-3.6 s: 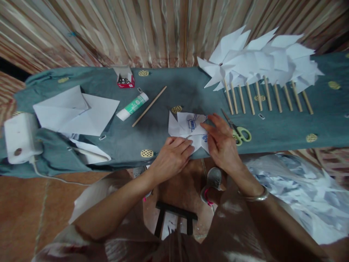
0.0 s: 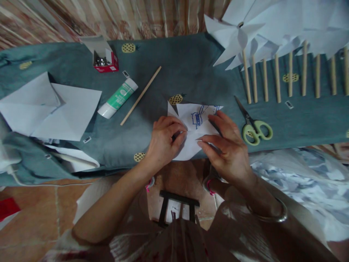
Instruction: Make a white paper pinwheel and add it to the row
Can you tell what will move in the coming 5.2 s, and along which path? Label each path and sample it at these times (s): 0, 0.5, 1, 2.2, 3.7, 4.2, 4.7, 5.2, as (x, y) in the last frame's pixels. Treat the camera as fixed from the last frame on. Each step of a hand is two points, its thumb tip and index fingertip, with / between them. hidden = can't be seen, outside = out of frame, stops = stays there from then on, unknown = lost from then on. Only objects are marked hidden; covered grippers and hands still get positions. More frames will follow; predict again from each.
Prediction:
left hand: (185, 132)/(186, 136) (185, 133)/(186, 135) (185, 132)/(186, 135) (187, 130)/(188, 132) (195, 132)/(195, 133) (196, 135)/(196, 136) (195, 133)/(194, 133) (196, 132)/(194, 133)
right hand: (201, 143)/(197, 143) (200, 141)/(198, 141) (201, 143)/(194, 135) (200, 143)/(189, 136) (201, 144)/(191, 138) stops

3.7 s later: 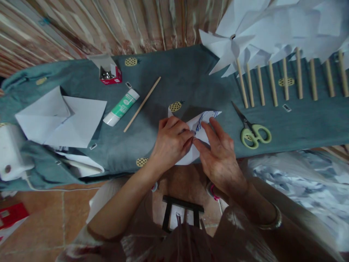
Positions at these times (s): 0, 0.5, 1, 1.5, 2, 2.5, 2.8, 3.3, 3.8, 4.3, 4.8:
white paper pinwheel with blue print: (194, 136) (193, 137) (194, 137) (194, 136) (193, 137) (190, 138) (189, 137) (189, 139) (188, 140) (185, 140) (184, 142)
left hand: (194, 137)/(195, 138) (195, 140)/(195, 141) (195, 138)/(194, 138) (195, 137)/(194, 138) (195, 138)/(194, 138) (180, 132)/(185, 127) (167, 132)/(170, 124) (165, 137)/(171, 134) (181, 140)/(185, 136) (182, 146)/(189, 143) (192, 147)/(189, 137)
right hand: (201, 149)/(190, 143) (201, 149)/(191, 144) (201, 150)/(189, 142) (201, 150)/(189, 144) (202, 149)/(188, 140) (201, 155)/(188, 143) (199, 154)/(190, 144) (199, 145)/(192, 143) (199, 146)/(190, 143) (193, 158)/(187, 143) (189, 162)/(184, 145)

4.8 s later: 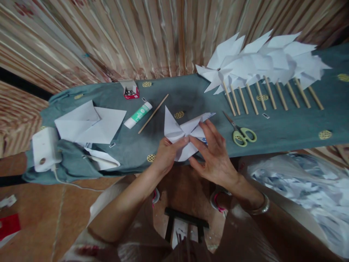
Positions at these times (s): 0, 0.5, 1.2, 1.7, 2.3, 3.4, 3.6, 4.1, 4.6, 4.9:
white paper pinwheel with blue print: (187, 136) (186, 136) (188, 136) (195, 140) (194, 140) (196, 141) (196, 142) (196, 140) stops
left hand: (193, 138)/(191, 133) (191, 137)/(187, 133) (189, 137)/(186, 131) (194, 140)/(192, 135) (196, 142)/(188, 127) (193, 143)/(187, 144) (194, 142)/(189, 143) (194, 142)/(191, 140) (197, 146)/(191, 133) (186, 130)/(172, 114)
right hand: (192, 155)/(188, 138) (188, 158)/(185, 137) (199, 153)/(209, 121) (196, 144)/(201, 133) (195, 141)/(200, 137) (195, 142)/(201, 138) (194, 144)/(200, 138) (195, 141)/(201, 136) (197, 140)/(200, 134) (199, 140)/(201, 134)

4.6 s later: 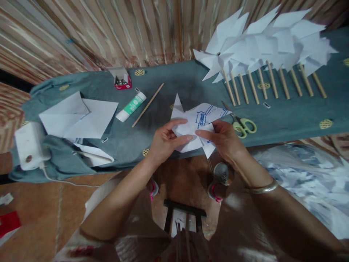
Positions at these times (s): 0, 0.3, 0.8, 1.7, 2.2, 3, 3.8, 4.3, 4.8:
left hand: (194, 138)/(188, 124) (182, 121)/(167, 105) (196, 137)/(190, 133) (184, 136)/(183, 118) (189, 136)/(187, 135) (194, 134)/(188, 135) (195, 135)/(189, 136) (195, 135)/(189, 137) (196, 134)/(189, 131)
right hand: (194, 133)/(198, 126) (196, 132)/(199, 125) (191, 137)/(196, 128) (199, 132)/(202, 124) (198, 133)/(202, 124) (196, 135)/(201, 128) (196, 136)/(201, 132) (195, 138)/(198, 135) (198, 135)/(200, 130)

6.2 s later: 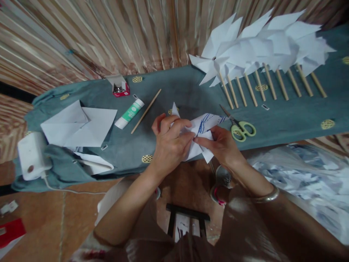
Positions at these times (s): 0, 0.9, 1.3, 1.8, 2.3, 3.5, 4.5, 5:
white paper pinwheel with blue print: (195, 137) (195, 137) (196, 136) (198, 136) (196, 132) (190, 130) (188, 122) (198, 128)
left hand: (194, 135)/(194, 136) (195, 139)/(197, 139) (195, 141)/(199, 139) (196, 141)/(200, 134) (198, 138)/(193, 133) (191, 131)/(187, 126) (191, 123)/(185, 118) (200, 130)/(194, 125)
right hand: (192, 138)/(198, 135) (193, 139)/(199, 135) (195, 138)/(200, 135) (197, 138)/(202, 133) (196, 132)/(202, 127) (192, 130)/(196, 126) (209, 114)/(204, 114) (197, 130)/(202, 119)

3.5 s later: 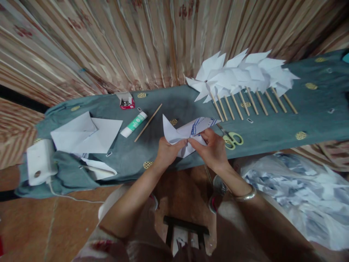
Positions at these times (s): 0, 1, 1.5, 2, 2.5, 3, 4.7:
white paper pinwheel with blue print: (188, 139) (185, 132) (194, 137) (195, 135) (187, 137) (149, 123) (90, 118)
left hand: (188, 140)/(185, 136) (188, 133)/(183, 129) (195, 139)/(190, 135) (196, 137)/(191, 134) (186, 139)/(184, 137) (150, 124)/(148, 122) (90, 119)/(85, 114)
right hand: (189, 139)/(192, 136) (201, 126)/(199, 126) (193, 139)/(197, 130) (195, 137)/(200, 130) (185, 139)/(191, 132) (187, 103)/(188, 104) (121, 102)/(124, 102)

